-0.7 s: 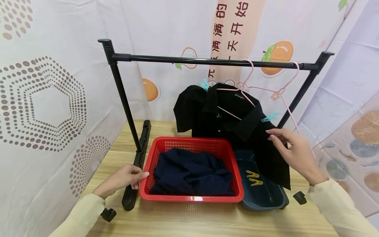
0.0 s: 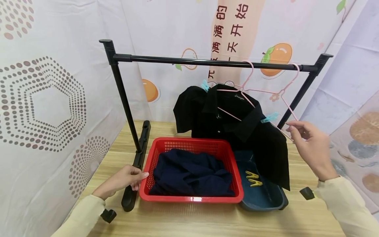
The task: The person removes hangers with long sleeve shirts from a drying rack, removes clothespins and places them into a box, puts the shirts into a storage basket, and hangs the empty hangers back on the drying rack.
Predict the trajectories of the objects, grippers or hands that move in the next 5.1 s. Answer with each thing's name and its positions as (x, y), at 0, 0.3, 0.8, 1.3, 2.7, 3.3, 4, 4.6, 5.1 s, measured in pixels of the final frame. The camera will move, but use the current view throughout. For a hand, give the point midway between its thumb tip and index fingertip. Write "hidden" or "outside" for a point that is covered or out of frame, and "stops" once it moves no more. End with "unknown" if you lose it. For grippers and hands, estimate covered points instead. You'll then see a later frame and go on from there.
black collared shirt: (231, 125) (231, 125) (231, 125) (230, 125) (221, 122) (213, 129) (200, 135) (194, 142) (192, 153)
pink wire hanger: (242, 90) (242, 90) (241, 91) (240, 90) (231, 81) (219, 93) (203, 110) (197, 115) (193, 130)
light blue clothespin: (270, 118) (270, 118) (269, 119) (267, 120) (265, 109) (257, 118) (241, 131) (239, 135) (234, 149)
light blue clothespin: (205, 86) (205, 86) (205, 86) (205, 84) (187, 80) (174, 98) (160, 116) (148, 124) (146, 140)
right hand: (291, 126) (293, 125) (283, 129) (276, 137) (277, 123) (269, 132) (252, 144) (251, 149) (245, 162)

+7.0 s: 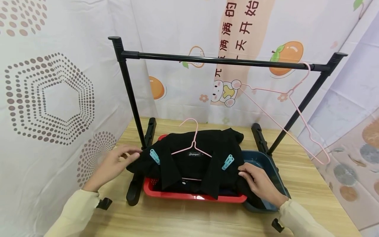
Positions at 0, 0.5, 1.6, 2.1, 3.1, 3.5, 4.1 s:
light blue clothespin: (228, 162) (229, 159) (227, 164) (225, 161) (230, 155) (230, 151) (238, 151)
left hand: (136, 153) (152, 169) stops
right hand: (239, 176) (240, 172) (230, 166) (226, 160) (234, 153) (234, 150) (240, 149)

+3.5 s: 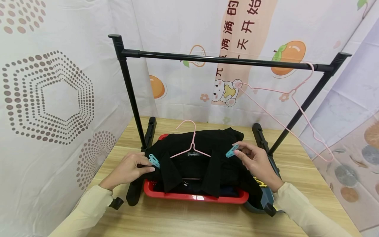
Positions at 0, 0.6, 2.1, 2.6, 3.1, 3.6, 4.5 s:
light blue clothespin: (232, 152) (239, 152) (263, 162) (265, 165) (263, 170) (257, 180) (262, 182)
right hand: (235, 150) (241, 150) (265, 162) (265, 166) (262, 171) (260, 178) (259, 169)

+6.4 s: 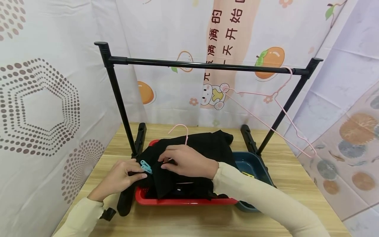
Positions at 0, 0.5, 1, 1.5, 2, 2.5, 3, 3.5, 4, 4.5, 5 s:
black collared shirt: (207, 148) (207, 150) (207, 150) (207, 149) (207, 150) (209, 151) (209, 149) (181, 175) (186, 174) stops
pink wire hanger: (186, 142) (185, 151) (185, 152) (185, 152) (185, 152) (186, 150) (186, 141) (187, 138) (186, 140) (185, 150) (185, 151)
light blue clothespin: (146, 167) (144, 166) (143, 166) (142, 167) (145, 168) (148, 164) (158, 163) (169, 160) (179, 160) (187, 159) (193, 159)
right hand: (158, 167) (144, 171) (141, 173) (140, 174) (137, 168) (141, 165) (152, 163) (165, 160) (176, 159) (184, 158) (191, 158)

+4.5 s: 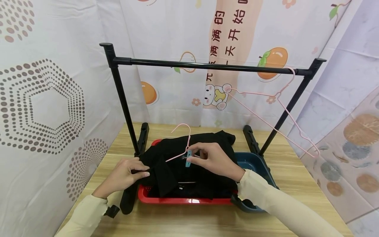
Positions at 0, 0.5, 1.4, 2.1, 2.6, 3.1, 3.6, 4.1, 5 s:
light blue clothespin: (189, 159) (195, 159) (210, 161) (218, 160) (228, 159) (239, 159) (248, 159) (255, 163) (256, 173)
right hand: (186, 158) (193, 158) (210, 160) (220, 159) (230, 157) (242, 157) (251, 156) (258, 161) (258, 172)

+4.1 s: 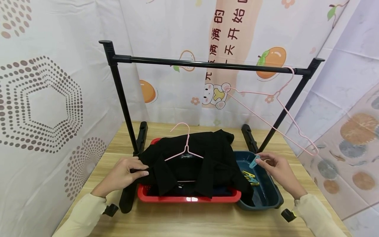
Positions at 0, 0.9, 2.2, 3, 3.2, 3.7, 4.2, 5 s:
black collared shirt: (189, 168) (189, 168) (189, 168) (189, 168) (189, 168) (189, 167) (189, 167) (195, 163)
pink wire hanger: (187, 150) (186, 151) (186, 150) (187, 150) (187, 150) (186, 150) (187, 149) (176, 149)
light blue clothespin: (254, 162) (255, 172) (254, 187) (256, 189) (257, 190) (257, 195) hidden hidden
left hand: (146, 173) (145, 173) (145, 173) (145, 173) (145, 173) (145, 172) (145, 171) (160, 159)
right hand: (257, 160) (257, 171) (252, 192) (253, 194) (253, 189) (242, 169) (236, 174) (232, 166)

